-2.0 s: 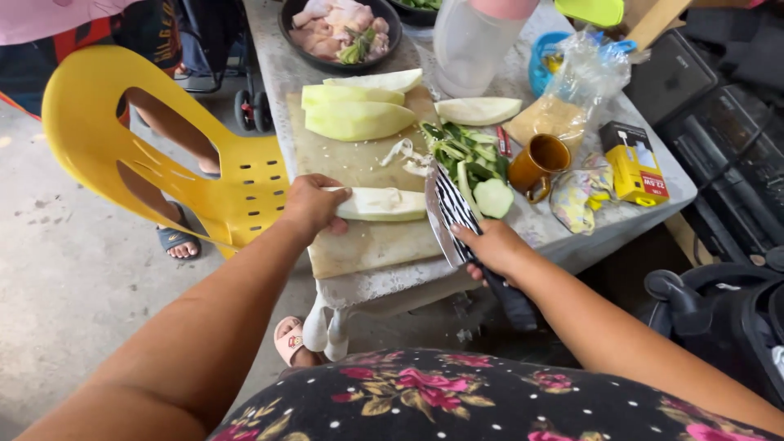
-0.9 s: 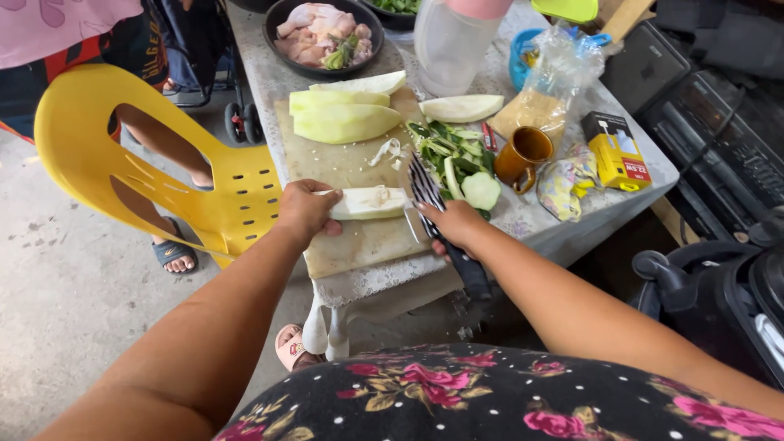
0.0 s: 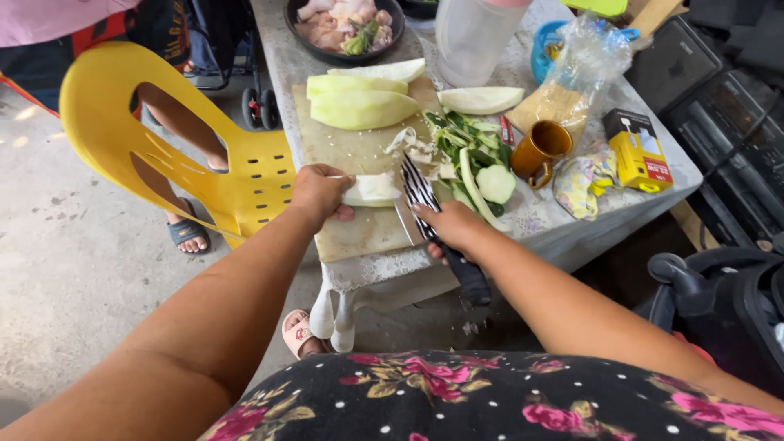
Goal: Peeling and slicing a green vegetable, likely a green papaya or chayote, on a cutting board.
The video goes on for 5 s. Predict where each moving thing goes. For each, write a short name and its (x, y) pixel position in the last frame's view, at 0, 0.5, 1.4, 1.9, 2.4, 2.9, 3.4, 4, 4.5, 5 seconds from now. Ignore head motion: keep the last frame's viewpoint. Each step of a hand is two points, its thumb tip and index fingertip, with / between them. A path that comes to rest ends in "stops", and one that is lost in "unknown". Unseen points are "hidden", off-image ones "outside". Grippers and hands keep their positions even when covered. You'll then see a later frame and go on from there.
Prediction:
knife with striped blade and black handle: (434, 223) (445, 223) (396, 226) (422, 228) (417, 227) (429, 223) (434, 234) (439, 223) (408, 238) (396, 243)
peeled pale vegetable wedge: (372, 189) (375, 188) (385, 185) (383, 186) (385, 183) (387, 182) (389, 185) (384, 186) (393, 175) (400, 181)
left hand: (353, 177)/(347, 180) (354, 177)/(347, 181) (343, 176)/(350, 185) (338, 170)/(356, 181) (330, 164)/(360, 177) (352, 168)/(366, 180) (347, 177)/(366, 188) (349, 182)/(371, 183) (352, 180)/(373, 175) (326, 142)/(383, 159)
right hand: (421, 206)/(431, 224) (426, 208)/(437, 229) (376, 208)/(390, 238) (401, 210)/(411, 231) (399, 207)/(409, 231) (413, 205)/(419, 226) (417, 214)/(428, 240) (418, 205)/(426, 228) (388, 219)/(401, 247) (378, 221)/(389, 254)

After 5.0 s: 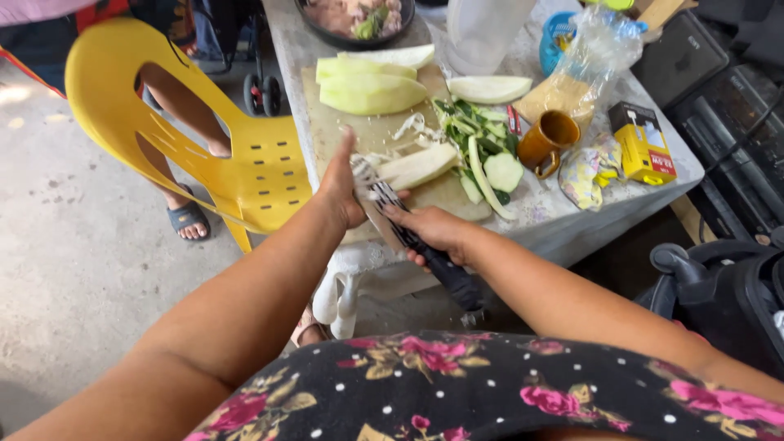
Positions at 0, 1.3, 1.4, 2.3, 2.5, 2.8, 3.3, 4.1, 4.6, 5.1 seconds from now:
knife with striped blade and black handle: (404, 230) (439, 218) (431, 219) (415, 214) (410, 209) (445, 187) (482, 163) (444, 199) (451, 191) (462, 204)
peeled pale vegetable wedge: (409, 169) (395, 172) (395, 171) (401, 160) (404, 159) (401, 144) (410, 87) (467, 92) (474, 102) (474, 102)
long peeled pale green vegetable wedge: (372, 94) (372, 94) (372, 94) (372, 94) (372, 94) (372, 94) (372, 94) (372, 94) (368, 102) (374, 149)
left hand: (337, 129)/(392, 147) (364, 179)/(375, 158) (364, 178)/(376, 158) (347, 133)/(365, 148) (354, 121)/(375, 142) (403, 96)/(403, 123) (383, 70)/(395, 59) (457, 70)/(468, 72) (370, 97)/(379, 73) (393, 161)/(400, 150)
right hand: (388, 207)/(397, 241) (418, 188)/(429, 218) (409, 190)/(422, 220) (382, 187)/(404, 216) (383, 182)/(403, 214) (430, 139)/(430, 175) (479, 114)/(468, 146) (446, 170)/(437, 195) (449, 164)/(444, 187) (453, 180)/(450, 202)

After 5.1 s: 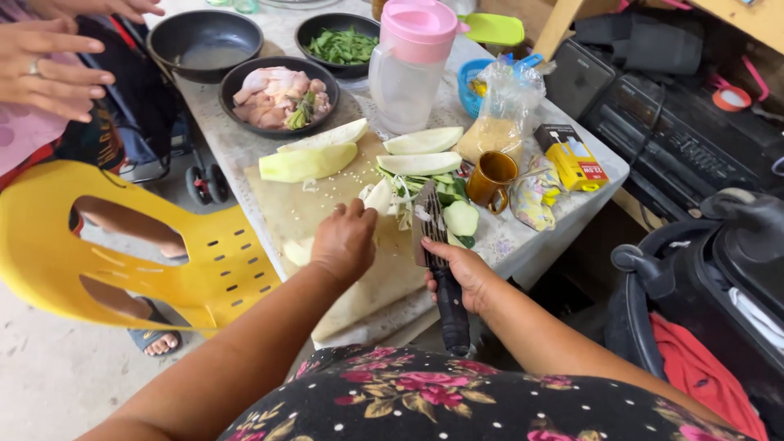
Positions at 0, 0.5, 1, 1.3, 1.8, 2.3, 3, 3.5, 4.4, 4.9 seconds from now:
knife with striped blade and black handle: (439, 260) (459, 279) (449, 209) (436, 224) (436, 266) (429, 267) (416, 257) (418, 245) (418, 237) (447, 228)
long peeled pale green vegetable wedge: (343, 224) (353, 232) (358, 238) (357, 239) (364, 244) (364, 251) (357, 255) (359, 249) (354, 246) (378, 253)
left hand: (365, 237)/(369, 225) (372, 218)/(360, 184) (359, 211)/(332, 190) (342, 199)/(317, 190) (340, 205)/(318, 203) (338, 208)/(324, 208) (323, 220)/(308, 223) (328, 220)/(318, 232) (324, 223)/(297, 217) (351, 265)/(339, 287)
right hand: (424, 240)/(427, 260) (444, 266)/(448, 286) (453, 227)/(450, 213) (461, 242)/(449, 216) (464, 295)/(456, 268) (466, 298)/(456, 272) (431, 274)/(420, 261) (419, 262)/(419, 255) (418, 251)/(418, 245) (439, 237)/(441, 235)

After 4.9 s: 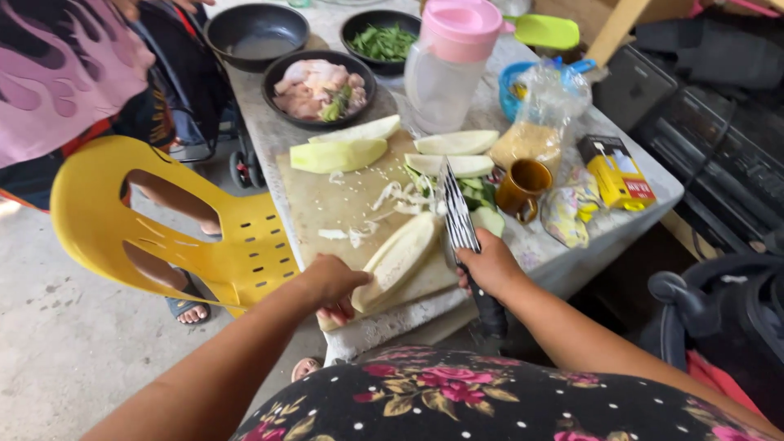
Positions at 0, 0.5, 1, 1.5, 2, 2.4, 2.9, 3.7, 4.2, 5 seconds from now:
knife with striped blade and black handle: (467, 243) (479, 263) (485, 241) (452, 268) (455, 258) (459, 256) (433, 271) (413, 280) (416, 269) (389, 276)
long peeled pale green vegetable wedge: (397, 260) (398, 260) (376, 227) (376, 237) (367, 236) (368, 229) (361, 233) (366, 232) (361, 231) (374, 230)
left hand: (365, 271)/(351, 291) (433, 236)/(425, 201) (348, 241)/(334, 233) (357, 251)/(354, 257) (330, 223)/(327, 221) (332, 205)/(324, 206) (326, 207)/(332, 212) (325, 213)/(338, 217) (318, 217)/(336, 223) (320, 207)/(341, 217)
right hand: (458, 251)/(460, 249) (472, 269)/(473, 268) (479, 247)/(476, 243) (450, 267)/(447, 269) (450, 255)/(453, 267) (454, 249)/(454, 264) (430, 266)/(435, 283) (401, 265)/(411, 285) (407, 257)/(413, 276) (379, 260)/(389, 282)

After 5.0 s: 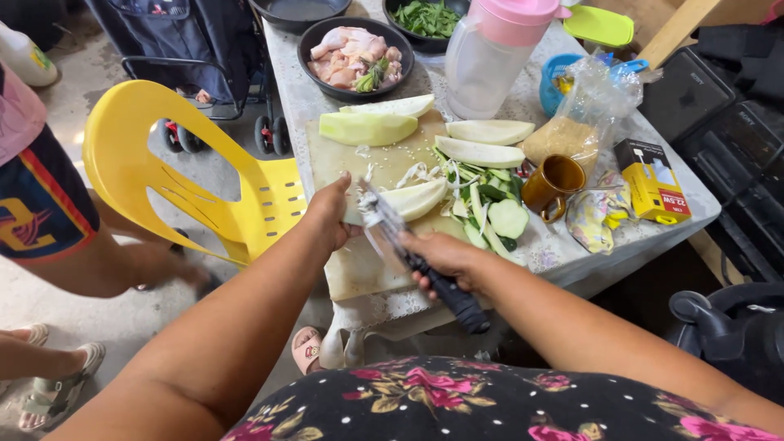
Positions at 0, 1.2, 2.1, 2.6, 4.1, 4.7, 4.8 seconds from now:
knife with striped blade and black handle: (408, 251) (466, 248) (488, 246) (485, 253) (451, 224) (450, 221) (456, 218)
long peeled pale green vegetable wedge: (397, 203) (410, 215) (397, 176) (380, 199) (394, 197) stops
left hand: (346, 173)/(365, 187) (382, 176)/(389, 198) (394, 167)/(398, 147) (366, 205)/(360, 164) (346, 158)/(368, 167) stops
right hand: (400, 234)/(407, 257) (449, 208)/(454, 226) (479, 240)/(484, 250) (482, 261)/(496, 262) (459, 238)/(473, 226) (463, 235)/(476, 225) (467, 231)/(481, 220)

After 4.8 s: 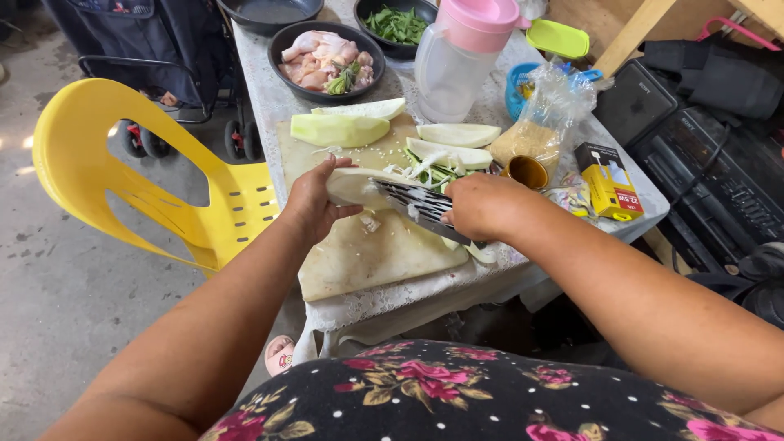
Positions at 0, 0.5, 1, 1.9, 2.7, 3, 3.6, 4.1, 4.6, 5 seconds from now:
knife with striped blade and black handle: (434, 209) (398, 211) (410, 209) (384, 229) (443, 208) (436, 205) (455, 194) (453, 198) (450, 197) (436, 196)
left hand: (328, 156)/(352, 160) (333, 159)/(353, 159) (334, 155)/(354, 159) (310, 146)/(342, 157) (355, 177)/(345, 162) (353, 179)/(344, 161) (355, 181)/(345, 162) (356, 186)/(343, 166) (356, 185)/(343, 164) (364, 185)/(343, 163)
right hand: (445, 221)/(458, 210) (419, 230)/(431, 220) (423, 229)/(433, 217) (394, 246)/(407, 238) (466, 217)/(467, 218) (452, 218)/(458, 213) (474, 210)/(478, 205) (479, 212)/(480, 209) (470, 208)/(476, 204) (451, 211)/(463, 206)

